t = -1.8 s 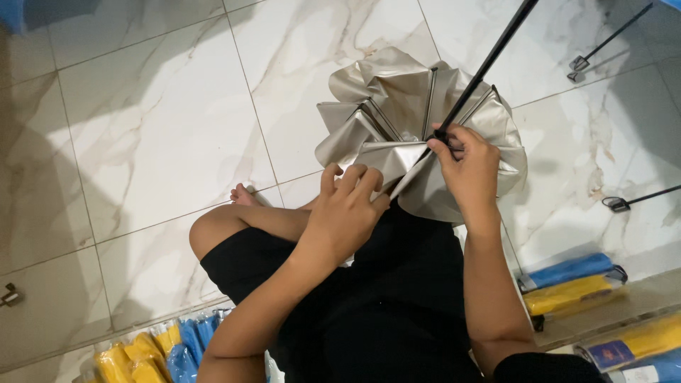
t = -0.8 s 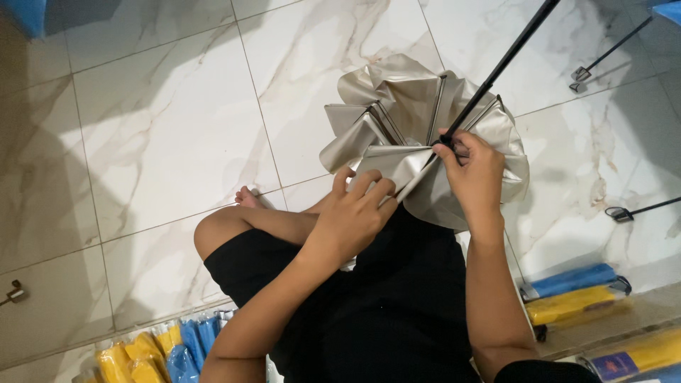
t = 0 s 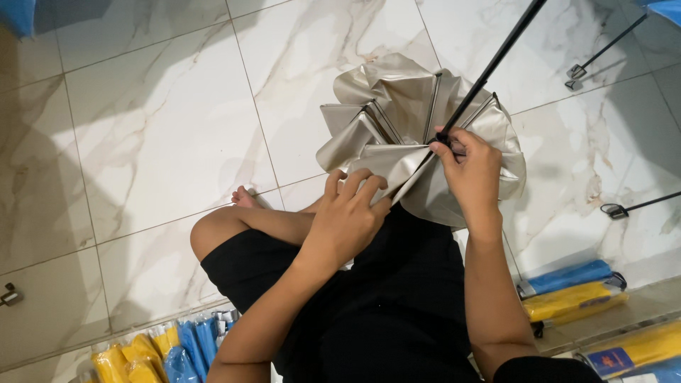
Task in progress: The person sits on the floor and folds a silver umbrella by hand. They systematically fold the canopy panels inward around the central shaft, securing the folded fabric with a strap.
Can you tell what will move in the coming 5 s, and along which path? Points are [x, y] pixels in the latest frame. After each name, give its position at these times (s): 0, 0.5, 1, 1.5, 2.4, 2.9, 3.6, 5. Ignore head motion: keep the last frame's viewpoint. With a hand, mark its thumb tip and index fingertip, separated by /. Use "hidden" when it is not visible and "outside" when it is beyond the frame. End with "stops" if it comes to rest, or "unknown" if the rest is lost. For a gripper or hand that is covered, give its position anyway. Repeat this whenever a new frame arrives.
silver folding umbrella: [428, 139] [428, 139] [424, 139] [422, 139] [421, 140] [430, 144] [435, 147] [431, 154]
left hand: [384, 208]/[385, 204] [381, 221]/[354, 187] [388, 233]/[378, 213] [399, 229]/[394, 214] [422, 233]/[394, 233] [363, 184]/[348, 179] [426, 170]/[432, 159] [438, 176]/[438, 156]
right hand: [431, 142]/[439, 131] [431, 139]/[439, 127] [426, 138]/[436, 129] [422, 141]/[428, 130] [420, 145]/[430, 137] [436, 149]/[444, 130] [450, 150]/[447, 139] [436, 166]/[446, 149]

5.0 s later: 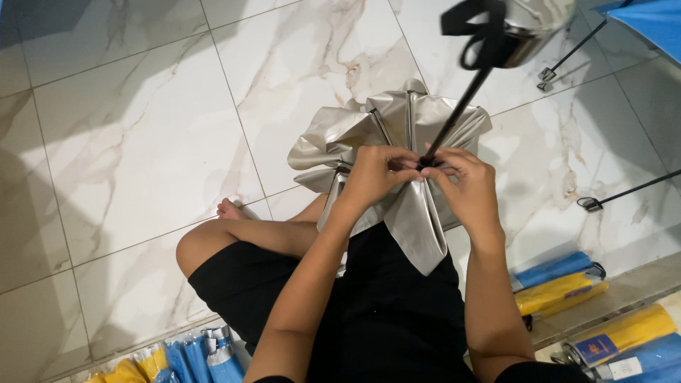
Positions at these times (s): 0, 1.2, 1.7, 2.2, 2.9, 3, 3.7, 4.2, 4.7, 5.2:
silver folding umbrella: [417, 157] [411, 161] [412, 162] [417, 159] [414, 158] [417, 158] [422, 158] [423, 159] [427, 157] [431, 154]
left hand: [425, 179]/[424, 160] [346, 179]/[335, 166] [394, 184]/[380, 164] [407, 190]/[412, 161] [403, 189]/[412, 155] [403, 191]/[412, 157] [384, 219]/[389, 213] [386, 221]/[388, 214] [383, 228]/[376, 236] [363, 206]/[367, 211]
right hand: [423, 170]/[431, 153] [415, 166]/[423, 158] [414, 165]/[421, 152] [414, 164]/[421, 156] [411, 165]/[420, 158] [417, 160]/[424, 156] [427, 153]/[435, 148] [429, 150]/[437, 147] [437, 150]/[445, 146] [447, 145]/[454, 140]

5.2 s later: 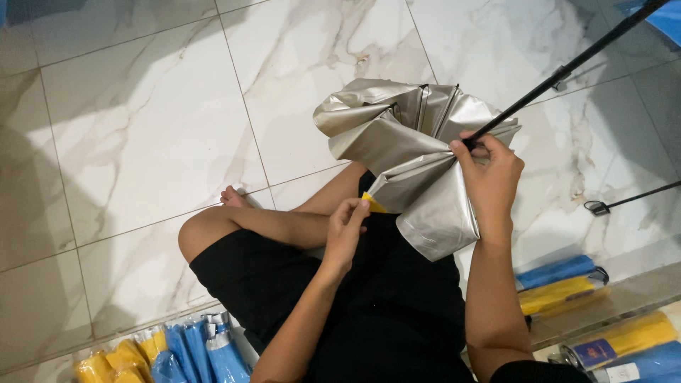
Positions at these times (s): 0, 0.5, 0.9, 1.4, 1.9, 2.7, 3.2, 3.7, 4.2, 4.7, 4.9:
silver folding umbrella: [438, 151] [432, 152] [434, 153] [433, 152] [432, 152] [436, 152] [437, 153] [426, 154] [428, 152] [425, 152] [422, 154]
left hand: [367, 200]/[371, 205] [354, 205]/[344, 198] [345, 199]/[341, 184] [349, 203]/[349, 188] [350, 213]/[338, 185] [356, 228]/[349, 189] [353, 228]/[348, 195] [430, 248]/[440, 218] [418, 236]/[420, 225] [385, 208]/[378, 205] [364, 189]/[358, 180]
right hand: [455, 142]/[463, 137] [441, 145]/[452, 139] [444, 146]/[455, 140] [445, 146]/[454, 140] [441, 146]/[452, 140] [450, 146]/[460, 138] [449, 147]/[458, 139] [436, 146]/[446, 139] [439, 147]/[449, 140] [432, 148]/[441, 140] [429, 150]/[438, 145]

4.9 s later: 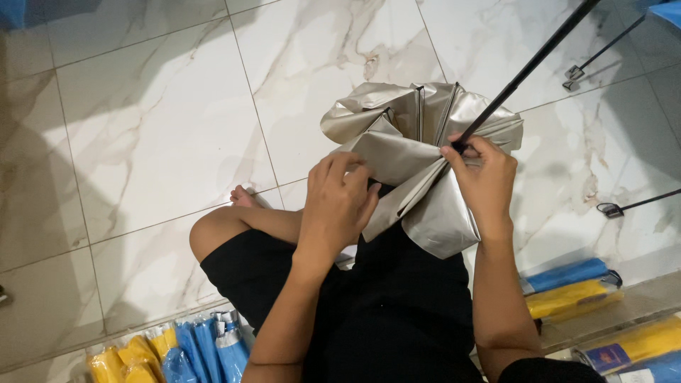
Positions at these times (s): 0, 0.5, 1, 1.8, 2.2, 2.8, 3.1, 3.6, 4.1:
silver folding umbrella: [434, 151] [418, 160] [415, 163] [418, 144] [419, 144] [417, 143] [419, 144] [416, 142] [414, 142]
left hand: [376, 186]/[370, 178] [351, 170]/[362, 156] [381, 171]/[388, 164] [410, 158]/[415, 148] [412, 156]/[415, 149] [414, 166]/[418, 161] [395, 219]/[391, 201] [390, 216]/[386, 199] [390, 215]/[386, 214]
right hand: [441, 147]/[451, 142] [438, 167]/[440, 165] [428, 170]/[428, 156] [414, 150]/[423, 139] [415, 153]/[424, 140] [421, 150]/[427, 141] [424, 142]/[434, 131] [420, 143]/[428, 133] [417, 143]/[425, 133]

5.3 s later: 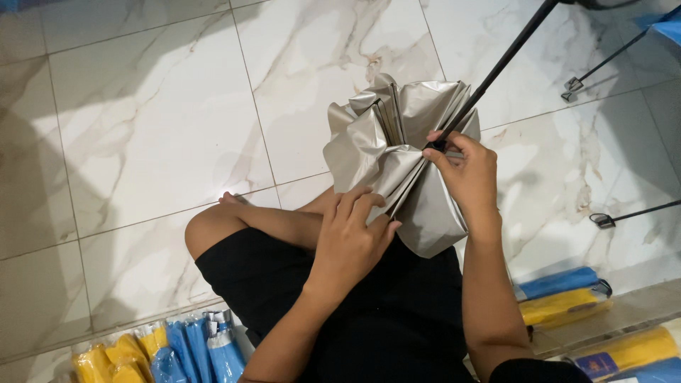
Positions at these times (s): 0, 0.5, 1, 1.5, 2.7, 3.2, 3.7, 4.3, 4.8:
silver folding umbrella: [418, 148] [422, 148] [428, 147] [449, 147] [435, 163] [433, 164] [436, 163] [443, 158] [440, 158]
left hand: [395, 222]/[382, 223] [406, 228]/[403, 209] [413, 218]/[403, 217] [402, 215]/[383, 207] [406, 166]/[381, 125] [348, 142]/[337, 111] [414, 168]/[417, 134] [409, 181]/[436, 151] [404, 186]/[426, 158]
right hand: [424, 150]/[431, 140] [426, 150]/[434, 141] [441, 147]/[446, 140] [479, 140]/[488, 135] [444, 164]/[449, 157] [442, 163]/[444, 159] [438, 166]/[443, 157] [437, 161]/[445, 156] [435, 160]/[442, 154]

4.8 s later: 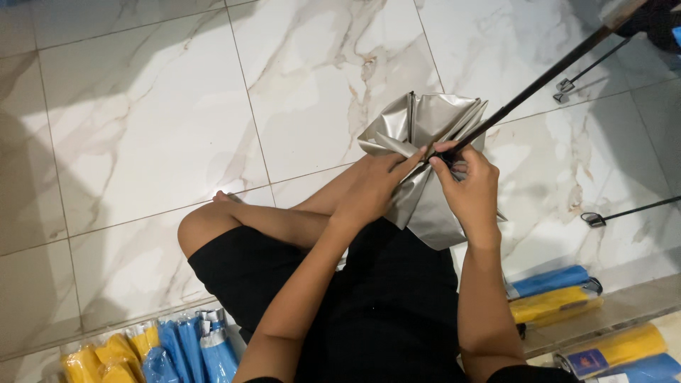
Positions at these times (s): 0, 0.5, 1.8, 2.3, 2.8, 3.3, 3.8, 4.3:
left hand: [399, 184]/[420, 155] [417, 193]/[410, 161] [415, 176]/[429, 160] [386, 204]/[392, 173] [387, 218]/[384, 208] [387, 215]/[387, 198] [378, 206]/[375, 188] [351, 209]/[355, 201]
right hand: [430, 157]/[436, 151] [430, 165]/[436, 165] [421, 166]/[433, 150] [429, 153]/[438, 151] [431, 151]/[438, 149] [430, 150]/[438, 149] [432, 148]/[440, 147] [445, 143]/[452, 142]

